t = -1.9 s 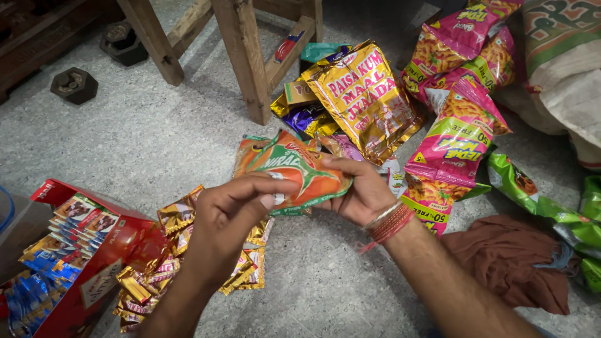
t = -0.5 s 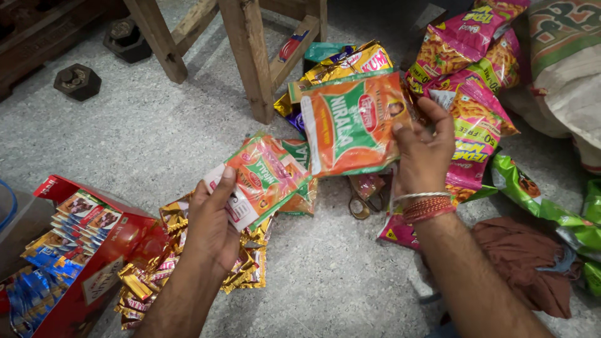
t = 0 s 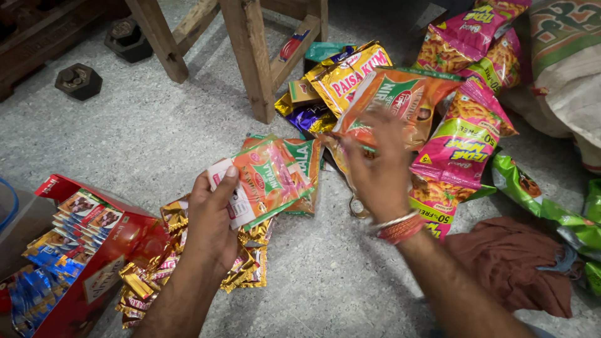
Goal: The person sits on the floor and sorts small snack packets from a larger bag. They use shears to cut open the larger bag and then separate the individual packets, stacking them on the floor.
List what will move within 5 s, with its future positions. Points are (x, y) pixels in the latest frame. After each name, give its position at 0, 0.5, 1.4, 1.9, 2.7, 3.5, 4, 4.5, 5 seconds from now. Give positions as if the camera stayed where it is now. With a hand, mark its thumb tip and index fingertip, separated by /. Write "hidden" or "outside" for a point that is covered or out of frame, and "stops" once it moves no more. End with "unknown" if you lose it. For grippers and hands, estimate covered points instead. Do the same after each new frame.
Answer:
strip of small orange-green sachets: (261, 182) (278, 192) (294, 193) (284, 208) (282, 225) (285, 242) (291, 246) (290, 248) (295, 241)
left hand: (231, 169)/(230, 166) (260, 183)/(238, 166) (242, 187)/(251, 159) (227, 191)/(239, 175) (243, 207)/(247, 191) (273, 213)/(272, 213) (284, 231)/(276, 217) (285, 230)/(275, 224) (282, 221)/(272, 214)
right hand: (348, 142)/(357, 117) (306, 173)/(300, 159) (328, 174)/(313, 145) (322, 185)/(330, 182) (298, 218)/(297, 214) (297, 218)/(304, 222) (293, 225)/(298, 225) (296, 228)/(296, 222) (290, 220)/(292, 217)

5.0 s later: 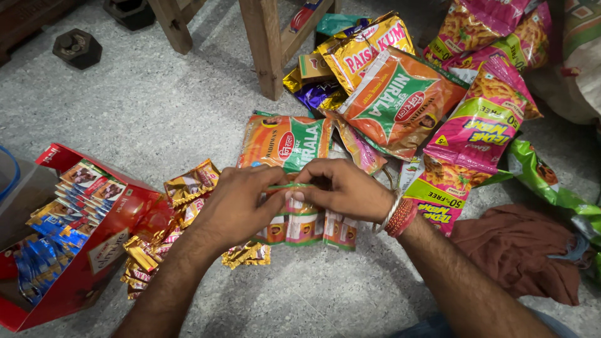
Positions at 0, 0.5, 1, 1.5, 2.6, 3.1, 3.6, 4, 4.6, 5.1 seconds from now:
left hand: (288, 198)/(278, 191) (288, 191)/(281, 190) (287, 193)/(282, 189) (291, 193)/(280, 185) (276, 195)/(284, 191) (270, 192)/(263, 195) (267, 194)/(269, 188) (269, 198)/(272, 190) (278, 201)/(278, 196) (297, 203)/(299, 198)
right hand: (296, 197)/(298, 194) (301, 188)/(299, 190) (301, 186)/(299, 188) (297, 190)/(296, 189) (307, 198)/(302, 190) (333, 195)/(335, 176) (345, 209)/(345, 192) (340, 212)/(344, 198) (338, 213)/(343, 197) (322, 180)/(318, 171)

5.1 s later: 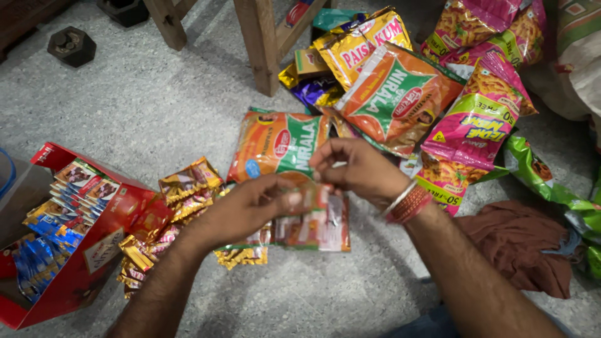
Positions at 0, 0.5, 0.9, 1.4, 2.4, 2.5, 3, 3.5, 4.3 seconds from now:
strip of small orange-green sachets: (308, 219) (298, 210) (277, 200) (291, 216) (299, 221) stops
left hand: (293, 200)/(296, 195) (273, 195)/(283, 171) (237, 174)/(248, 150) (254, 190)/(264, 181) (291, 196)/(286, 195) (291, 194)/(287, 197) (294, 198)/(285, 192) (286, 213)/(280, 193) (292, 208)/(284, 189)
right hand: (318, 177)/(314, 168) (305, 175)/(294, 150) (303, 194)/(303, 192) (301, 202)/(303, 203) (297, 196)/(301, 198) (301, 192)/(301, 194) (302, 182)/(303, 189) (298, 216)/(305, 202) (299, 208)/(302, 204)

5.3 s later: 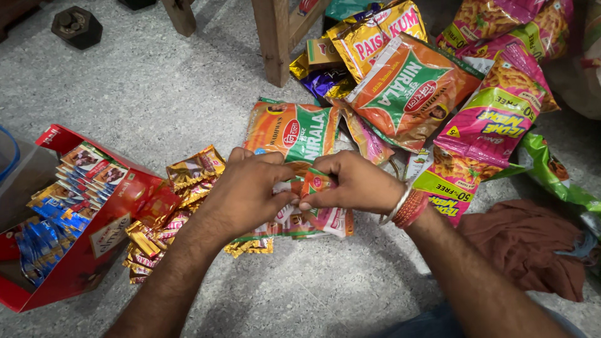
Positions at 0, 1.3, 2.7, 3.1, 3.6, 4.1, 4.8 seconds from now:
left hand: (292, 199)/(297, 180) (295, 199)/(293, 188) (287, 199)/(290, 187) (281, 197)/(289, 184) (276, 189)/(283, 178) (284, 187)/(279, 181) (266, 156)/(256, 154)
right hand: (307, 209)/(304, 194) (309, 200)/(303, 192) (309, 202)/(305, 194) (310, 199)/(307, 195) (313, 193)/(316, 193) (316, 194)/(320, 192) (326, 199)/(333, 194)

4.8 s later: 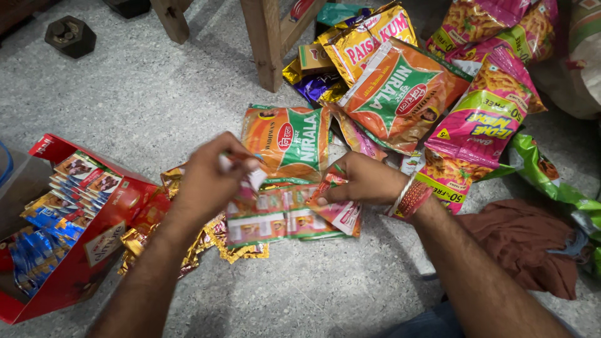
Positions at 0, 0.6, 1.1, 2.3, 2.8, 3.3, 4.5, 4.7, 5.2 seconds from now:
large orange-green Nirala bag: (285, 142) (285, 142) (285, 142) (269, 135) (263, 127) (263, 127) (266, 128) stops
strip of small orange-green sachets: (305, 212) (323, 216) stops
single small orange-pink sachet: (244, 178) (276, 168) (337, 125) (336, 154) (333, 165) (322, 164) (317, 158) (314, 159) hidden
left hand: (262, 161)/(252, 159) (270, 149)/(270, 145) (288, 173)/(283, 159) (298, 201)/(301, 158) (282, 187)/(275, 144) (283, 187)/(281, 149) (286, 188)/(285, 154) (284, 187)/(281, 156) (289, 191)/(288, 158)
right hand: (323, 203)/(329, 197) (293, 181)/(298, 177) (356, 118)/(351, 115) (355, 142)/(352, 120) (358, 150)/(350, 132) (342, 154)/(336, 139) (339, 159)/(336, 142) (341, 159)/(349, 140) (317, 164)/(314, 151)

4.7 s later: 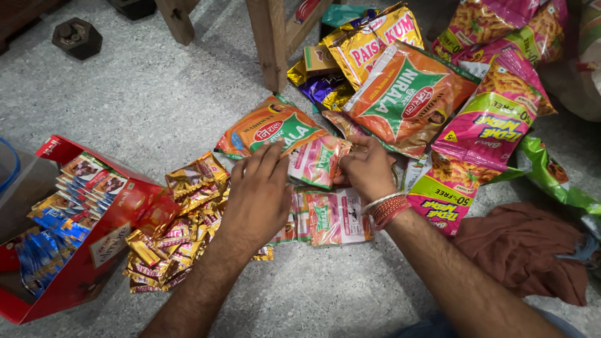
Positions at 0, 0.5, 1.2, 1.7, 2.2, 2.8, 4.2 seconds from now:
strip of small orange-green sachets: (327, 218) (327, 218) (327, 218) (322, 222) (321, 214) (361, 203) (288, 199)
left hand: (287, 189)/(284, 158) (293, 193)/(292, 160) (285, 187)/(288, 161) (282, 182)/(285, 167) (288, 171)/(285, 167) (284, 174)/(280, 173) (249, 167)/(246, 146)
right hand: (344, 161)/(352, 141) (321, 165)/(317, 152) (316, 171)/(313, 163) (332, 203)/(336, 193) (324, 189)/(331, 186) (417, 113)/(407, 100) (310, 194)/(305, 190)

